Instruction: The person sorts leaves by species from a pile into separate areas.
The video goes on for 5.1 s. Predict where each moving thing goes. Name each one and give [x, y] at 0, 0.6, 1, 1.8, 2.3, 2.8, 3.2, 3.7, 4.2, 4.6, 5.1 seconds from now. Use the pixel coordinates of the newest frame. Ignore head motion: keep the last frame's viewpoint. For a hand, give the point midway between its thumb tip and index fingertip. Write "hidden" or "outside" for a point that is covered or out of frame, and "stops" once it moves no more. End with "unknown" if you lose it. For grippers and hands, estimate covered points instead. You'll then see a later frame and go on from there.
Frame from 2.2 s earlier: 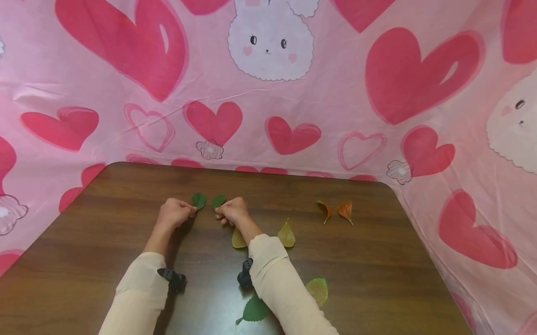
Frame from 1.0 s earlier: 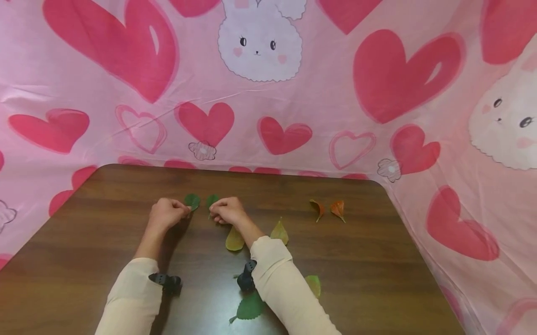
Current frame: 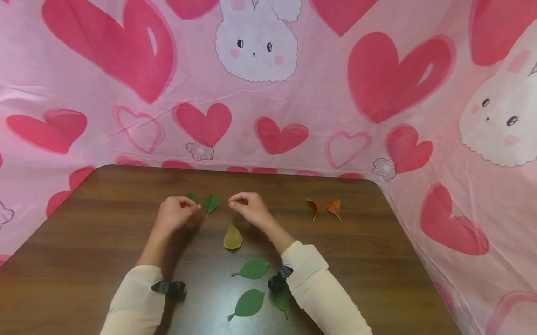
orange leaf with yellow underside: [232, 238] [232, 238] [232, 238] [232, 238] [234, 238] [233, 237] [234, 233] [246, 229] [250, 219] [250, 205] [254, 201]
orange leaf with yellow underside: [277, 233] [277, 233] [277, 233] [276, 234] [274, 236] [277, 235] [279, 229] [280, 221] [280, 216] [282, 207] [284, 202]
left hand: [196, 210] [211, 216] [220, 218] [232, 223] [231, 227] [229, 226] [232, 220] [239, 219] [240, 216] [242, 213] [249, 214]
right hand: [228, 204] [247, 209] [268, 208] [274, 220] [274, 225] [275, 224] [278, 217] [281, 214] [284, 215] [285, 211] [289, 212]

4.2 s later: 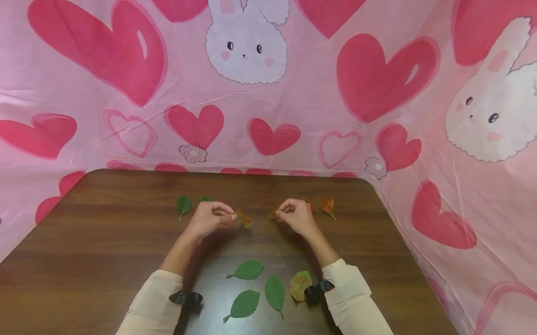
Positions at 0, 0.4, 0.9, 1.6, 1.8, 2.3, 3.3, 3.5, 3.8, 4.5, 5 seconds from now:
orange leaf with yellow underside: [244, 220] [243, 206] [248, 202] [260, 201] [262, 201] [271, 202] [287, 197] [288, 197] [289, 198] [291, 200] [294, 200]
orange leaf with yellow underside: [274, 216] [276, 207] [277, 202] [287, 198] [290, 198] [300, 197] [332, 194] [338, 193] [344, 195] [350, 198] [351, 201]
left hand: [234, 218] [236, 214] [242, 215] [257, 215] [259, 215] [270, 215] [287, 210] [287, 210] [290, 210] [292, 211] [296, 210]
right hand: [277, 215] [279, 212] [282, 212] [292, 209] [296, 209] [305, 208] [336, 204] [342, 203] [349, 206] [356, 208] [356, 211]

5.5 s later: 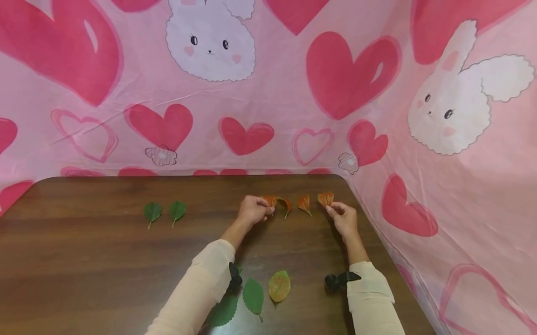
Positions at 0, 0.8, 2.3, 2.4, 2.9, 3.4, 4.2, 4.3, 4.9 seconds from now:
left hand: [272, 211] [273, 215] [274, 215] [274, 215] [274, 216] [271, 215] [259, 217] [257, 217] [252, 219]

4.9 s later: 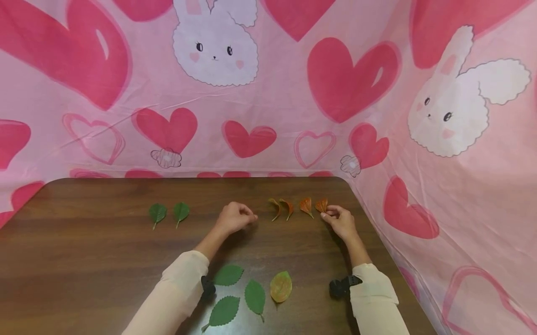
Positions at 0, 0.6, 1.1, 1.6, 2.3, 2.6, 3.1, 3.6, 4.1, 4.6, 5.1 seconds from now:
left hand: [254, 220] [242, 226] [235, 235] [227, 249] [212, 283] [209, 288] [208, 287] [211, 287] [208, 286] [211, 280] [218, 284]
right hand: [327, 213] [323, 214] [307, 222] [292, 246] [278, 291] [277, 304] [276, 319] [278, 314] [280, 312] [283, 304] [287, 298]

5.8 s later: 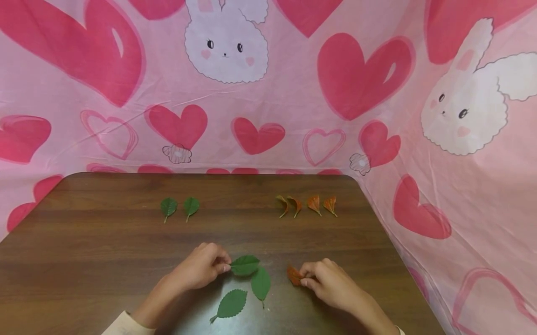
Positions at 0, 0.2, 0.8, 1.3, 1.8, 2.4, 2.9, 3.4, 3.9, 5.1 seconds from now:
serrated green leaf: [245, 265] [246, 261] [236, 248] [235, 235] [232, 226] [230, 222] [227, 219] [227, 215] [225, 212] [218, 205]
large orange and yellow-green leaf: [294, 275] [291, 268] [291, 255] [295, 243] [303, 234] [313, 226] [325, 218] [339, 213] [345, 208] [355, 204]
left hand: [228, 274] [230, 273] [229, 271] [229, 258] [228, 250] [228, 245] [226, 240] [226, 235] [225, 230] [220, 220]
right hand: [300, 287] [298, 282] [297, 272] [301, 259] [308, 250] [318, 242] [331, 233] [344, 227] [351, 221] [359, 216]

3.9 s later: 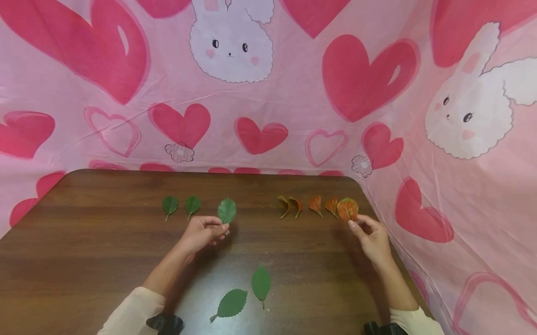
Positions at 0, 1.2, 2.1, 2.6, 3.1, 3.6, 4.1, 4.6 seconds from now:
serrated green leaf: [227, 211] [220, 204] [219, 203] stops
left hand: [226, 230] [222, 219] [220, 216] stops
right hand: [353, 222] [361, 217] [361, 213] [359, 213] [356, 213] stops

